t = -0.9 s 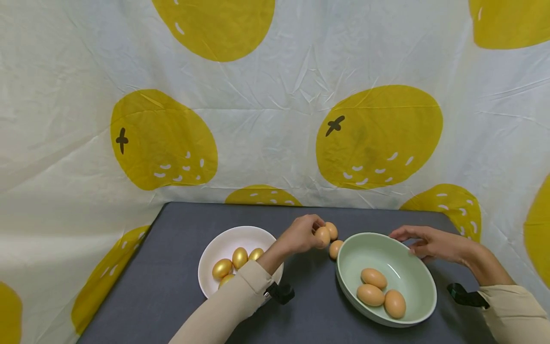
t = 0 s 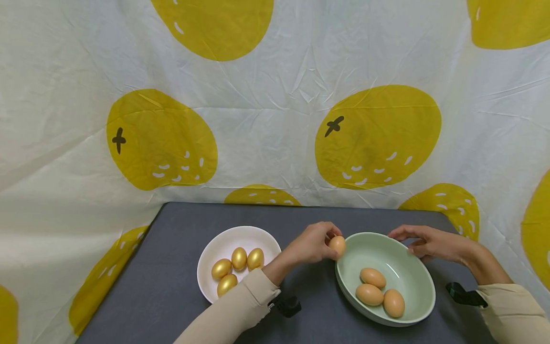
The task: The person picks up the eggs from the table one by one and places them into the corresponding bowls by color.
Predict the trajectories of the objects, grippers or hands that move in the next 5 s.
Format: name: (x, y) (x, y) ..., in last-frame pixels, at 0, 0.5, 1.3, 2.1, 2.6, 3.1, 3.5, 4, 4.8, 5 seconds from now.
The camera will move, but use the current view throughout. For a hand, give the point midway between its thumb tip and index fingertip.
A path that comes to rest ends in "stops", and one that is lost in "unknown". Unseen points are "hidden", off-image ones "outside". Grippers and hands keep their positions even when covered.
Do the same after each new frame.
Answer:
brown egg: (337, 246) (349, 254) (363, 265) (368, 277) (367, 283) (358, 280) stops
left hand: (346, 248) (358, 255) (373, 265) (376, 278) (377, 279) (368, 253) (352, 232) (340, 226) (332, 238) (330, 238)

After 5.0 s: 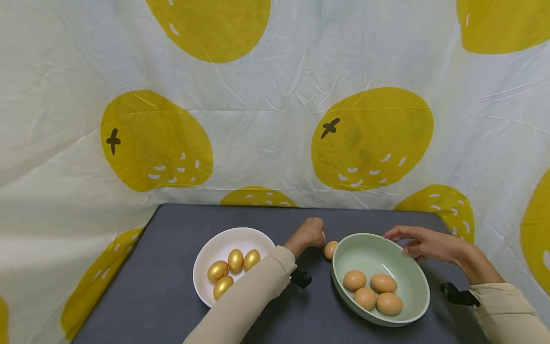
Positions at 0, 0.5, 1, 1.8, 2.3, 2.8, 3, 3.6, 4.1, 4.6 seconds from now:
brown egg: (323, 235) (322, 240) (317, 236) (312, 236) (315, 240) (320, 246) (323, 249) (332, 252) (342, 254) (353, 259)
left hand: (327, 239) (324, 243) (321, 239) (319, 236) (322, 241) (329, 248) (331, 250) (341, 253) (352, 255) (362, 261)

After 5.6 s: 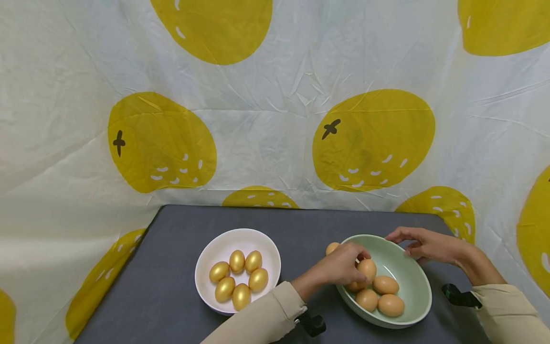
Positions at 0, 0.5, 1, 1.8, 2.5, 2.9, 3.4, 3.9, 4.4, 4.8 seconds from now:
brown egg: (366, 270) (371, 274) (375, 275) (373, 281) stops
left hand: (376, 271) (379, 274) (385, 275) (382, 281) (363, 252) (347, 238) (346, 241) (343, 243) (344, 250) (341, 251)

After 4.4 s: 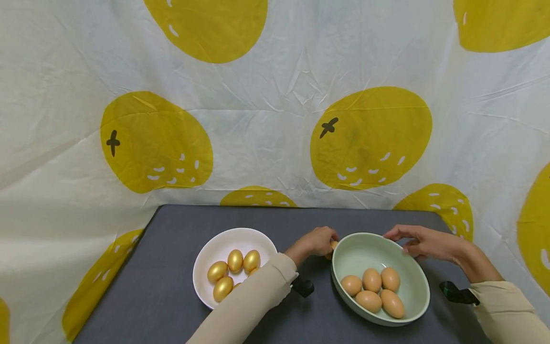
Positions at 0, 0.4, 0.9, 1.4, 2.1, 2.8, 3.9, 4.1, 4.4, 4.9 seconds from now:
brown egg: (332, 248) (330, 247) (328, 243) (327, 241) (335, 240) (346, 246) (363, 268) (364, 270) stops
left hand: (342, 249) (339, 250) (336, 245) (336, 242) (344, 242) (356, 246) (373, 268) stops

